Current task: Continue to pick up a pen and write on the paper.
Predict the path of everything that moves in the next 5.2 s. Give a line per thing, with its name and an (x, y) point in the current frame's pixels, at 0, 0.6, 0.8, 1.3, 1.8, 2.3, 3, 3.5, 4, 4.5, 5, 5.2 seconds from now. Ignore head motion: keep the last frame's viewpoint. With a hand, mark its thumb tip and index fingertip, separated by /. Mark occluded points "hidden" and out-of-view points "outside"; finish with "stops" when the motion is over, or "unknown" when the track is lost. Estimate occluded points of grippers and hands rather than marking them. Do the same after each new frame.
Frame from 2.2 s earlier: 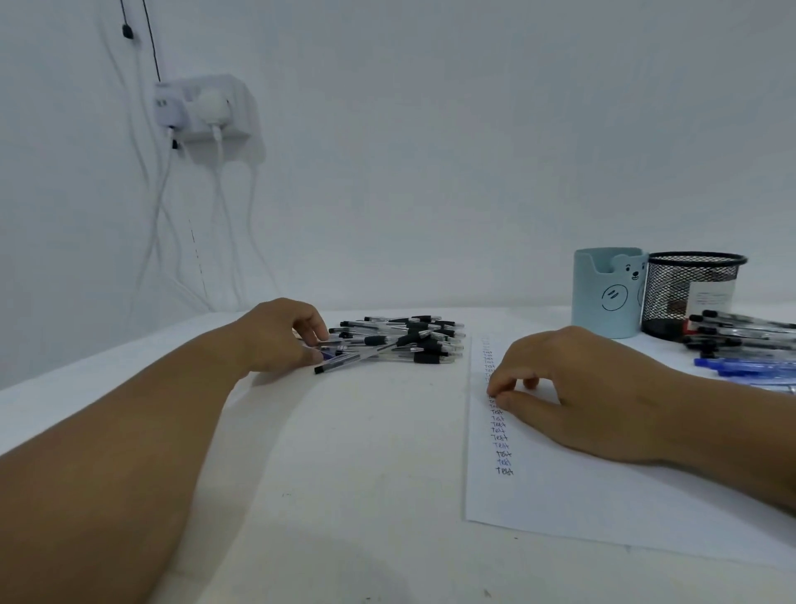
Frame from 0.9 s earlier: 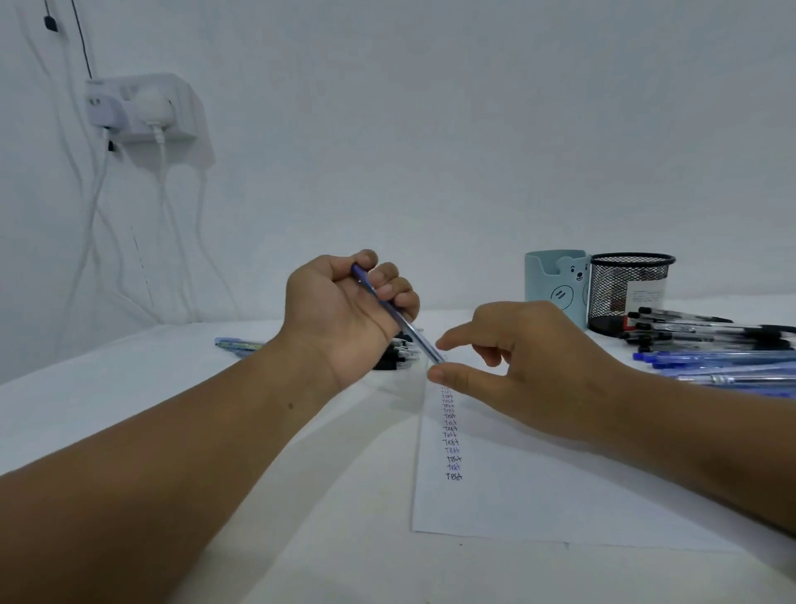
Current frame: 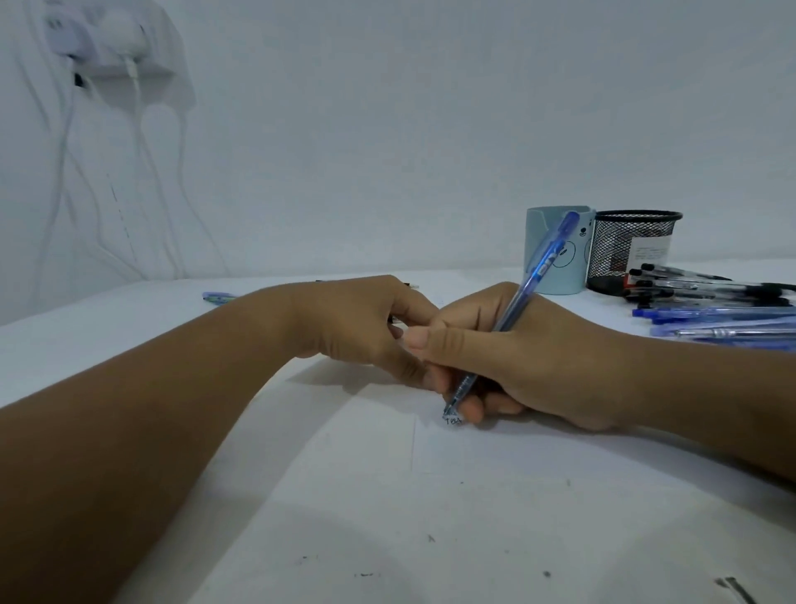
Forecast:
blue pen with patterned barrel: (515, 311) (502, 316) (503, 317) (506, 316) (508, 315) (509, 314) (546, 258) (547, 273) (533, 271) (686, 270) (739, 310) hidden
left hand: (444, 391)/(457, 368) (438, 392)/(460, 373) (439, 394)/(458, 373) (441, 394)/(458, 372) (445, 395)/(459, 369) (442, 391)/(461, 367) (444, 388)/(464, 360) (444, 385)/(465, 357) (451, 366)/(463, 351) (474, 341)/(494, 319) (475, 330)/(482, 310) (422, 309)/(434, 301)
right hand: (403, 336)/(451, 387) (433, 392)/(486, 400) (428, 393)/(489, 401) (436, 392)/(495, 393) (436, 390)/(496, 389) (439, 383)/(498, 381) (482, 227)/(494, 260) (510, 238)/(499, 272) (513, 230)/(495, 256) (642, 279)/(631, 274) (630, 296)/(618, 287) (503, 315)/(499, 314)

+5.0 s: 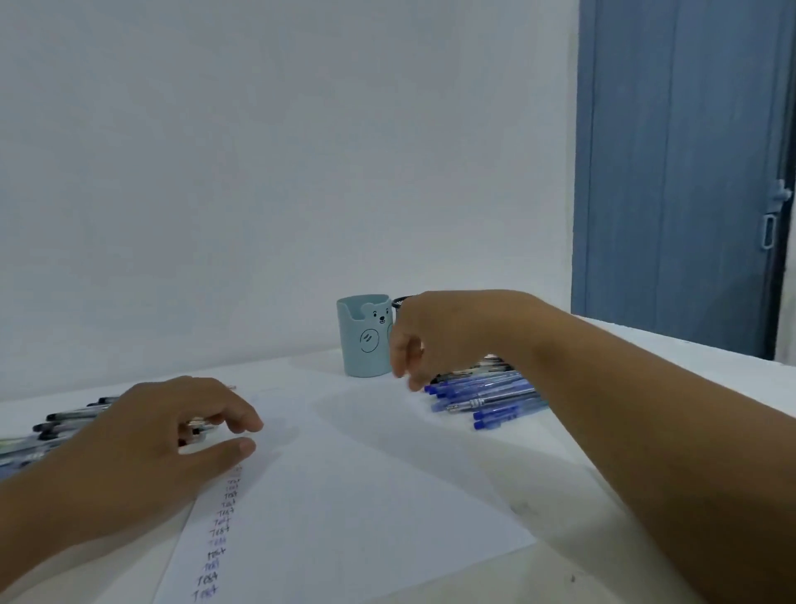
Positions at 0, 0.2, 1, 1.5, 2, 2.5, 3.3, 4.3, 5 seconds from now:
clear pen with black grip: hidden hidden (91, 436) (140, 394) (194, 349) (252, 369) (304, 385) (284, 452) (289, 451)
left hand: (251, 453)/(265, 425) (208, 429)/(217, 422) (94, 460)/(98, 440) (88, 342)/(76, 339) (128, 347)/(111, 349) (210, 424)/(213, 414) (197, 533)/(216, 471) (223, 531)/(240, 474) (214, 528)/(236, 482)
right hand: (407, 382)/(399, 374) (288, 425)/(289, 422) (238, 469)/(233, 477) (234, 471)/(227, 473) (232, 384)/(233, 419) (304, 319)/(250, 358) (210, 441)/(224, 447) (190, 547)/(259, 535) (206, 543)/(263, 521)

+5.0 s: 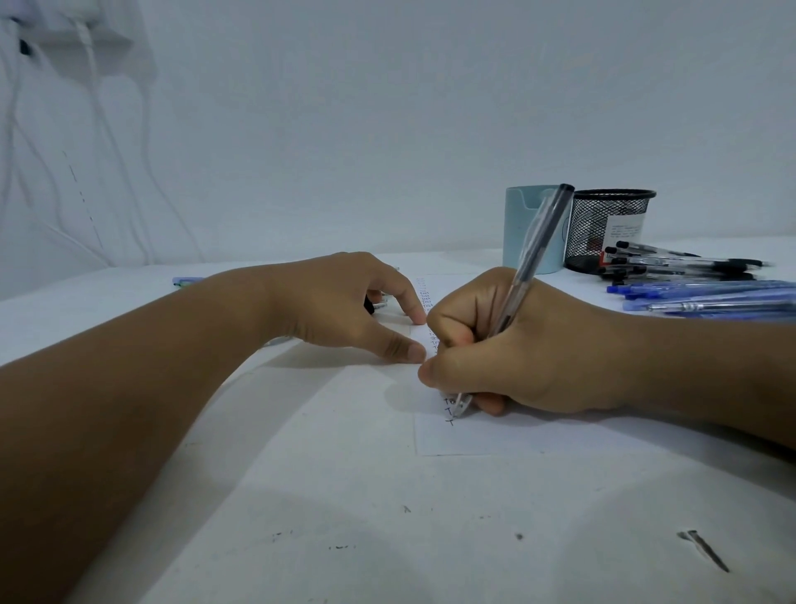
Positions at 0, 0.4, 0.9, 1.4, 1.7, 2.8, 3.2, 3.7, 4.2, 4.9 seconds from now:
clear pen with black grip: (515, 299) (511, 299) (516, 294) (515, 291) (502, 249) (620, 222) (688, 254) hidden hidden hidden
left hand: (431, 359)/(433, 333) (430, 357)/(432, 332) (431, 357)/(432, 332) (429, 356)/(432, 329) (445, 325)/(428, 324) (449, 309)/(454, 301) (442, 315)/(456, 292) (436, 299)/(448, 286) (267, 271)/(306, 270) (204, 266)/(246, 263)
right hand: (428, 369)/(496, 354) (435, 369)/(497, 355) (440, 363)/(499, 348) (424, 358)/(499, 351) (461, 196)/(444, 271) (595, 218)/(591, 222) (692, 234)/(657, 238) (649, 215)/(614, 220) (381, 333)/(372, 327) (379, 349)/(375, 357)

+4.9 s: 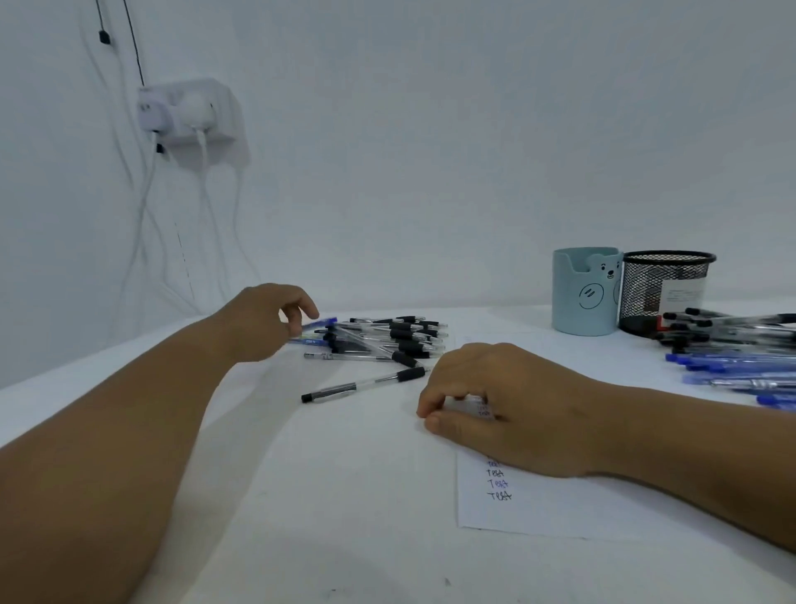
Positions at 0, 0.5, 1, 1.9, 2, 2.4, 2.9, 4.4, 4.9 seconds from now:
translucent blue click pen: (305, 326) (319, 269) (388, 285) (555, 355) (553, 381) (543, 381) (544, 386) (551, 377) (548, 344)
left hand: (276, 323)/(311, 321) (282, 217)/(315, 256) (346, 234)/(353, 268) (494, 436)/(495, 420) (484, 437)/(496, 419) (487, 444)/(502, 414) (488, 449)/(501, 417) (489, 444)/(499, 416) (496, 436)/(506, 400)
right hand: (426, 414)/(422, 420) (433, 409)/(424, 411) (464, 349)/(461, 340) (459, 393)/(507, 424) (440, 448)/(518, 447) (466, 453)/(532, 459) (464, 454)/(533, 451) (476, 450)/(546, 440) (523, 277)/(507, 324)

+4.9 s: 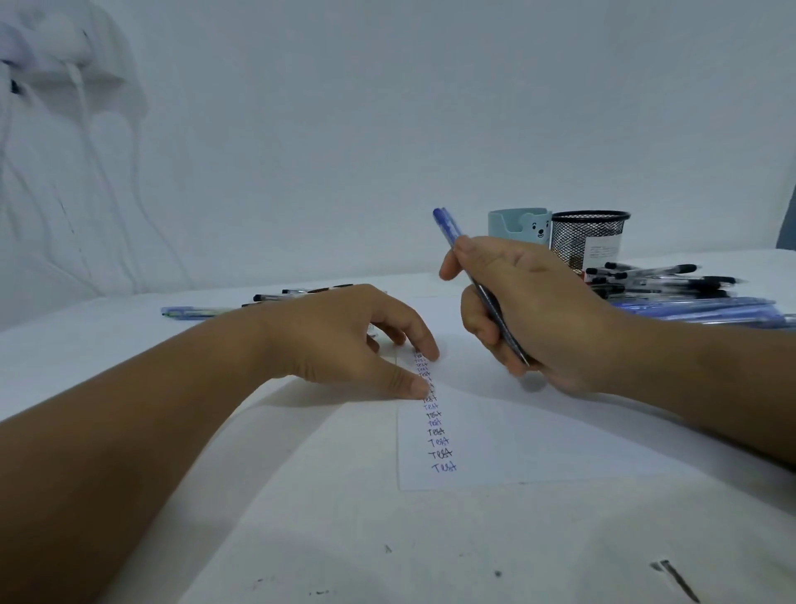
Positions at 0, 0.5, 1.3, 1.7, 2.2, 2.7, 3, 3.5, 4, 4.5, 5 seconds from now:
translucent blue click pen: (485, 296) (484, 286) (671, 298) (676, 303) hidden hidden hidden hidden hidden hidden hidden
clear pen with black grip: hidden hidden hidden hidden hidden (302, 280) (359, 271) (406, 249) (411, 248) (488, 316) (488, 334)
left hand: (437, 395)/(446, 359) (434, 390)/(445, 358) (481, 369)/(474, 328) (444, 321)/(450, 311) (291, 297)/(318, 285) (299, 285)/(309, 284) (359, 275)/(371, 272) (353, 198)/(404, 240) (347, 198)/(402, 232) (416, 392)/(431, 376) (421, 420)/(438, 381)
right hand: (459, 230)/(445, 281) (456, 248)/(441, 289) (648, 299)/(631, 294) (640, 260)/(610, 285) (441, 332)/(422, 328) (438, 346)/(427, 338) (437, 298)/(424, 268) (452, 281)/(441, 288) (453, 286)/(446, 291) (418, 385)/(426, 396) (402, 424)/(468, 414)

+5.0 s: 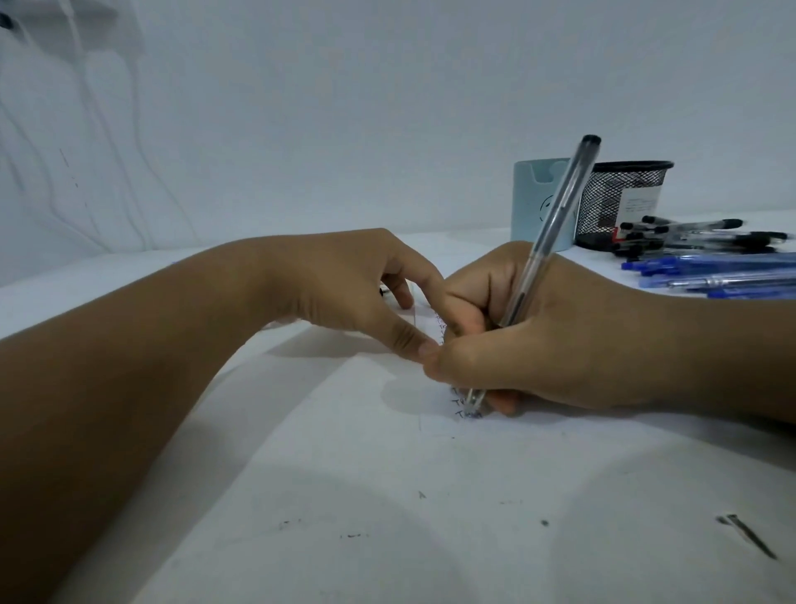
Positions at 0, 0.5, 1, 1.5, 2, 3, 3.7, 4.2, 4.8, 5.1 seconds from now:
clear pen with black grip: (530, 275) (528, 279) (530, 278) (528, 279) (531, 276) (506, 246) (663, 196) (700, 235) hidden hidden
left hand: (449, 371)/(465, 333) (446, 370)/(463, 332) (447, 372)/(464, 330) (447, 369)/(463, 332) (448, 370)/(462, 331) (449, 361)/(469, 318) (460, 282)/(468, 278) (450, 279)/(460, 273) (362, 244)/(376, 241) (227, 264)/(269, 259)
right hand: (430, 373)/(505, 362) (436, 376)/(513, 364) (446, 378)/(518, 359) (447, 374)/(520, 351) (453, 372)/(520, 348) (485, 195)/(453, 236) (643, 199)/(634, 193) (717, 202)/(675, 219) (457, 258)/(447, 261) (387, 314)/(373, 317)

